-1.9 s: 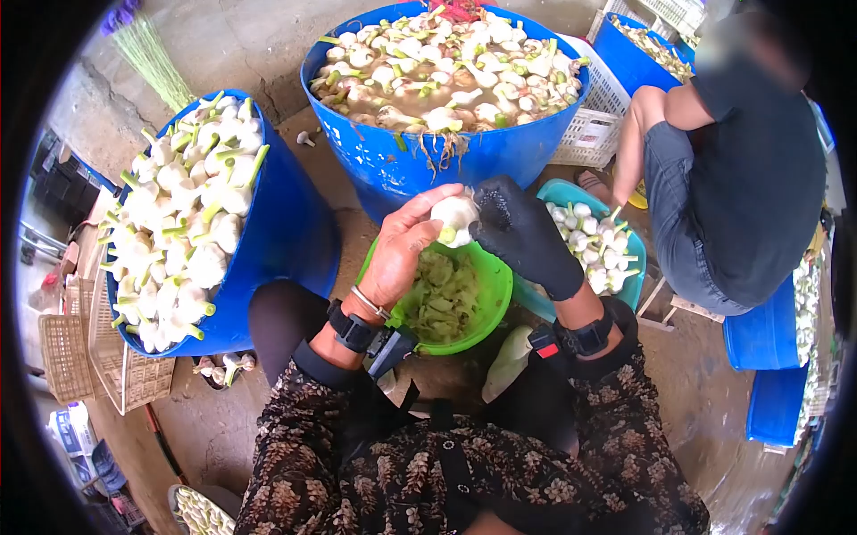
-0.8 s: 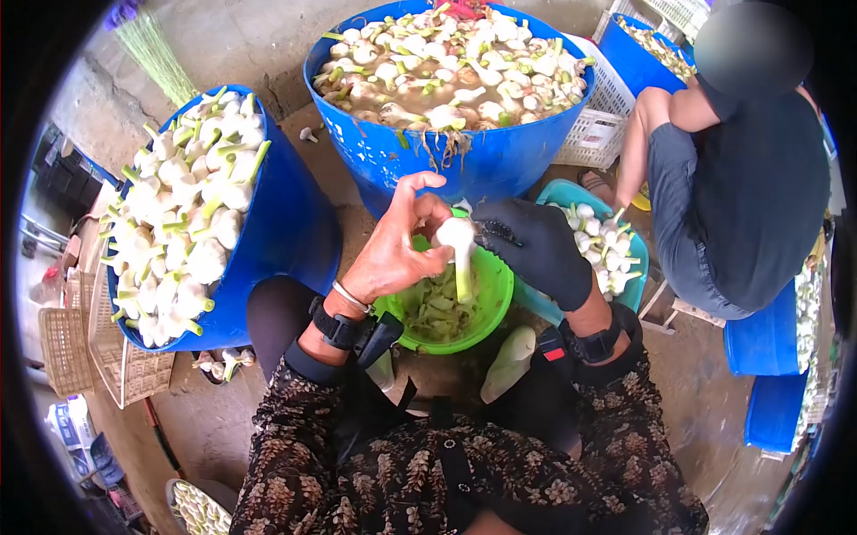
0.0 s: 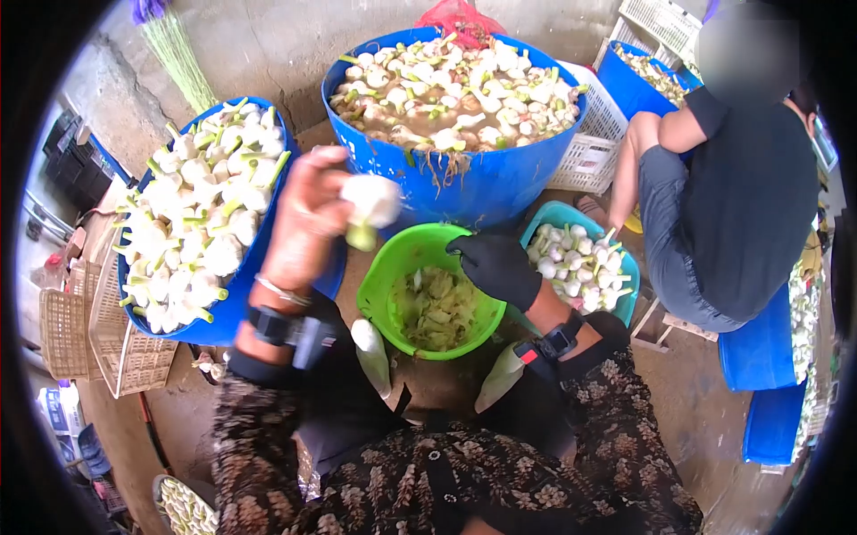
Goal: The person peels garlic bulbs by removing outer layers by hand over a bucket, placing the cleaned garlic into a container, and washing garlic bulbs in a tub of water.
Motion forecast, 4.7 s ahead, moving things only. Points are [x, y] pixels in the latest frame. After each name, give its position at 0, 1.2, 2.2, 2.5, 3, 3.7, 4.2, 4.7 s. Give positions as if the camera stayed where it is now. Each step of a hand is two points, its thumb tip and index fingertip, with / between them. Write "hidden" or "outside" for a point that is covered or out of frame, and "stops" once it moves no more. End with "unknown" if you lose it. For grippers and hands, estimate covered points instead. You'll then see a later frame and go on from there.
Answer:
white garlic bulb with short stem: hidden hidden [435, 192] [439, 192] [443, 201] [446, 205] [437, 212] [435, 213]
left hand: [345, 203]/[334, 148] [449, 199]/[449, 179] [448, 213]/[435, 169] [449, 215]/[432, 164] [412, 180]/[461, 188] [425, 185]/[444, 193] [440, 224]/[438, 178] [432, 231]/[440, 184]
right hand: [463, 261]/[454, 249] [503, 94]/[504, 84] [459, 199]/[449, 183] [464, 200]/[456, 195] [482, 197]/[471, 184] [472, 201]/[459, 196] [505, 189]/[495, 182] [460, 227]/[460, 213]

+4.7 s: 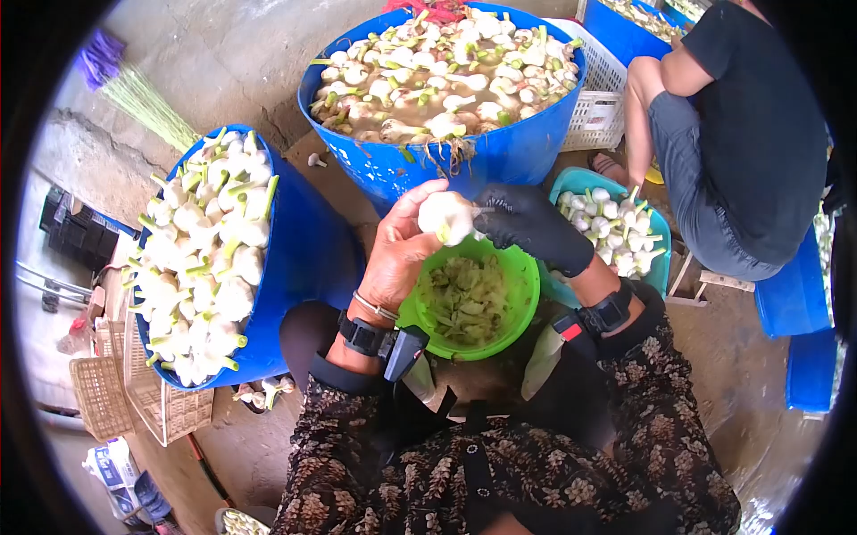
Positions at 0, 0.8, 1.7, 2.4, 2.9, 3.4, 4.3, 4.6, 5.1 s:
white garlic bulb with short stem: [446, 217] [393, 220] hidden hidden hidden hidden hidden hidden hidden
white garlic bulb with short stem: hidden hidden hidden [426, 133] [436, 191] [445, 197] [460, 198] [460, 202] [429, 214]
left hand: [446, 237]/[445, 182] [363, 199]/[413, 156] [405, 169]/[414, 160] [430, 178]/[404, 126] [454, 208]/[429, 177] [435, 199]/[451, 186] [435, 178]/[460, 193] [464, 199]/[456, 191] [409, 201]/[416, 194]
right hand: [476, 225]/[473, 208] [485, 257]/[480, 250] [483, 91]/[480, 81] [443, 137]/[425, 95] [470, 199]/[455, 174] [479, 195]/[461, 180] [488, 197]/[474, 192] [487, 207]/[473, 196] [499, 200]/[490, 199]

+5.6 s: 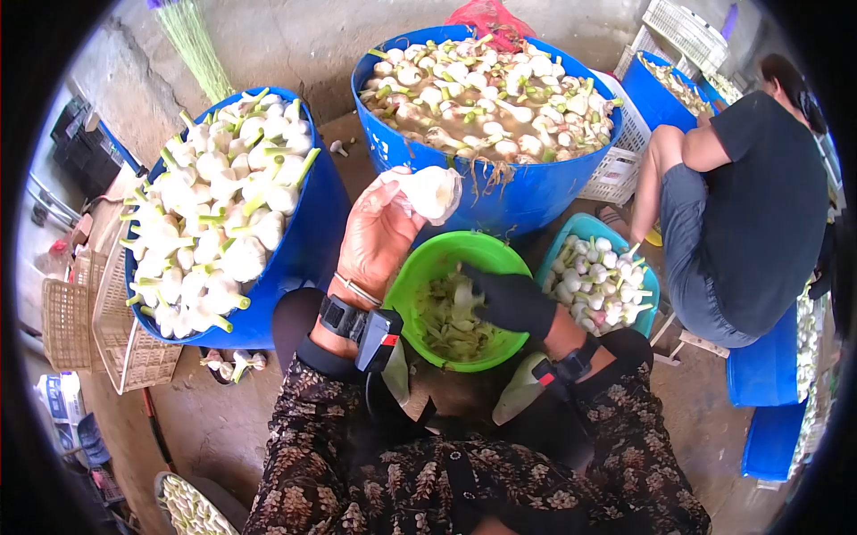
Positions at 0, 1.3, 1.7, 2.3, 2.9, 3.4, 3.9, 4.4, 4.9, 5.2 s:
white garlic bulb with long green stem: hidden hidden hidden [473, 199] [480, 211] [495, 235] [491, 216] [494, 208] [502, 217] [509, 224]
left hand: [394, 182]/[406, 171] [468, 160]/[480, 151] [485, 201]/[486, 151] [493, 219]/[479, 176] [493, 225]/[491, 190] [496, 221]/[499, 206] [470, 189]/[500, 211] [506, 223]/[494, 193] [507, 227]/[516, 195] [509, 243]/[517, 190]
right hand: [480, 296]/[468, 263] [559, 194]/[557, 182] [546, 129]/[549, 128] [510, 199]/[498, 177] [510, 217]/[500, 196] [512, 231]/[502, 210] [516, 215]/[506, 202] [515, 215]/[512, 191] [532, 215]/[521, 204] [519, 234]/[513, 221]

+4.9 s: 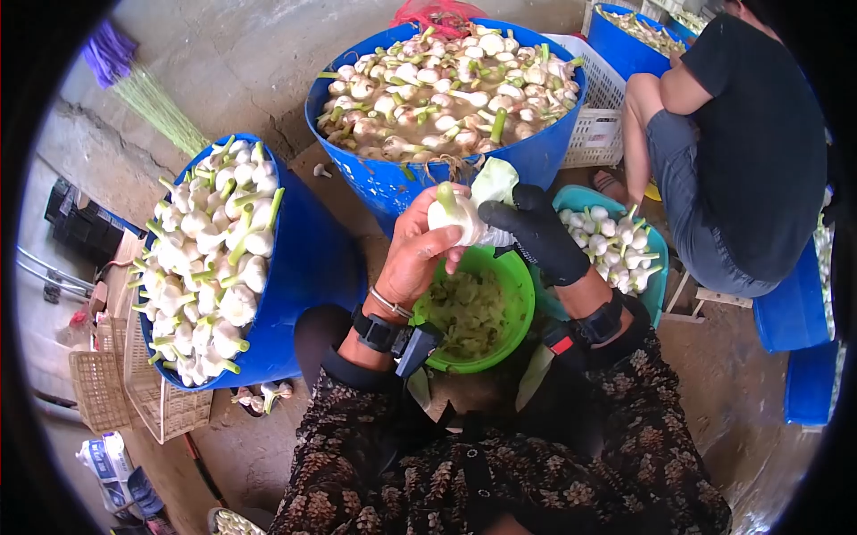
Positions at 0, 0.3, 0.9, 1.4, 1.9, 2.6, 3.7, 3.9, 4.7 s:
white garlic bulb with long green stem: [454, 219] [448, 231] [457, 224] [473, 253] [408, 239] hidden hidden hidden hidden
large garlic bulb with green stem: hidden hidden hidden hidden hidden hidden [498, 71] [466, 94] [431, 221]
left hand: [456, 230]/[464, 193] [447, 253]/[455, 191] [455, 251]/[462, 186] [449, 263]/[459, 177] [386, 259]/[366, 184] [438, 205]/[443, 193] [431, 206]/[434, 193] [430, 195]/[440, 179] [447, 245]/[418, 200]
right hand: [485, 210]/[474, 201] [487, 228]/[480, 216] [486, 226]/[486, 208] [478, 229]/[478, 222] [465, 255]/[458, 248] [521, 122]/[518, 120] [498, 92]/[494, 60] [463, 122]/[452, 67] [461, 230]/[447, 204]

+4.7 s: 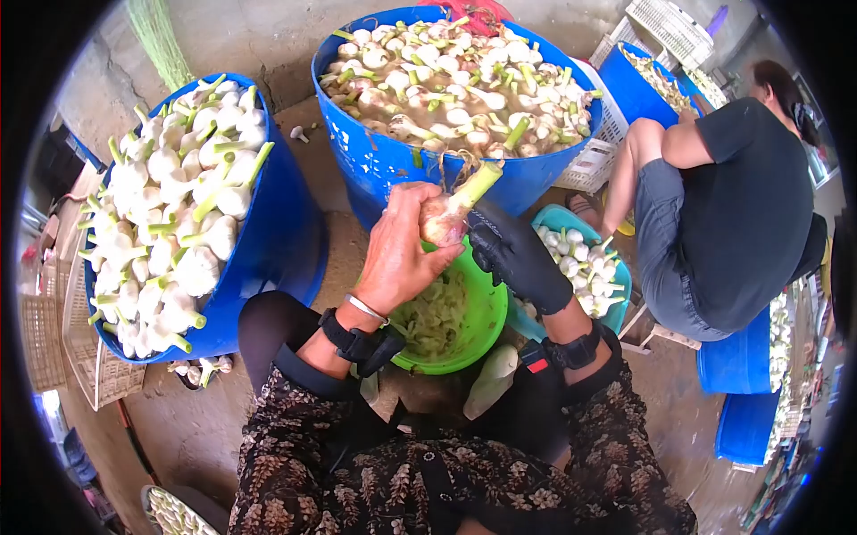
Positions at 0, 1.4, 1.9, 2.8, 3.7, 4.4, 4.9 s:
large garlic bulb with green stem: [446, 218] [468, 225] [475, 260] [432, 231] [398, 226] [300, 162] hidden
left hand: [455, 247]/[438, 193] [452, 201]/[465, 213] [484, 286]/[481, 225] [422, 217]/[435, 185] [372, 199]/[409, 182] [265, 147]/[299, 128] [226, 132]/[227, 102]
right hand: [473, 234]/[463, 203] [489, 215]/[473, 210] [498, 207]/[489, 210] [469, 241]/[474, 232] [463, 271]/[460, 254] [458, 245]/[454, 228] [521, 99]/[524, 92]

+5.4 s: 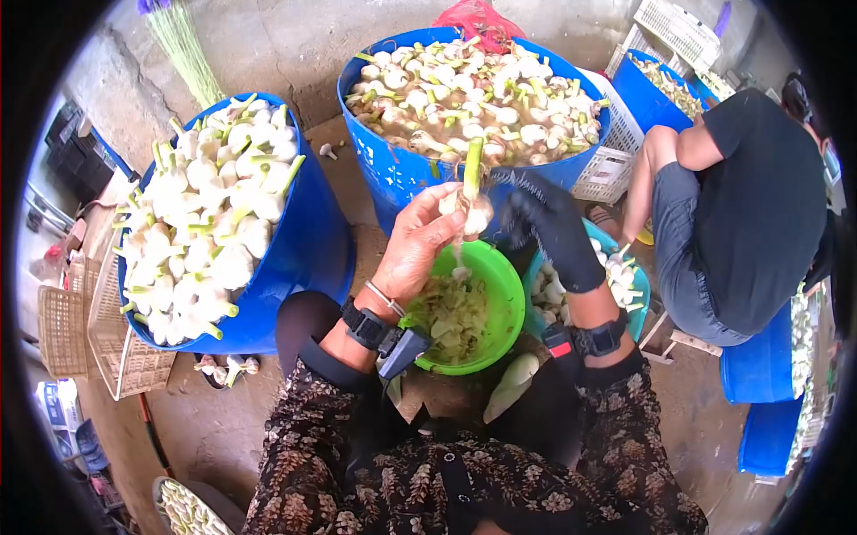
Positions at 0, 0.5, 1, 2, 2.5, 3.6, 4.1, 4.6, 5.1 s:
white garlic bulb with long green stem: [467, 210] [469, 220] [480, 244] [482, 232] [461, 236] [466, 244] [471, 241] [467, 234] [478, 247]
left hand: [464, 213]/[467, 188] [472, 223]/[472, 196] [473, 213]/[490, 226] [501, 248]/[491, 214] [459, 265]/[470, 212] [458, 255]/[475, 213] [457, 253]/[476, 211] [456, 242]/[468, 205] [472, 264]/[482, 230]
right hand: [508, 195]/[496, 177] [496, 220]/[486, 203] [509, 235]/[495, 215] [508, 218]/[500, 214] [491, 258]/[492, 225] [486, 253]/[490, 244] [485, 252]/[493, 237] [497, 242]/[495, 234] [501, 244]/[510, 239]

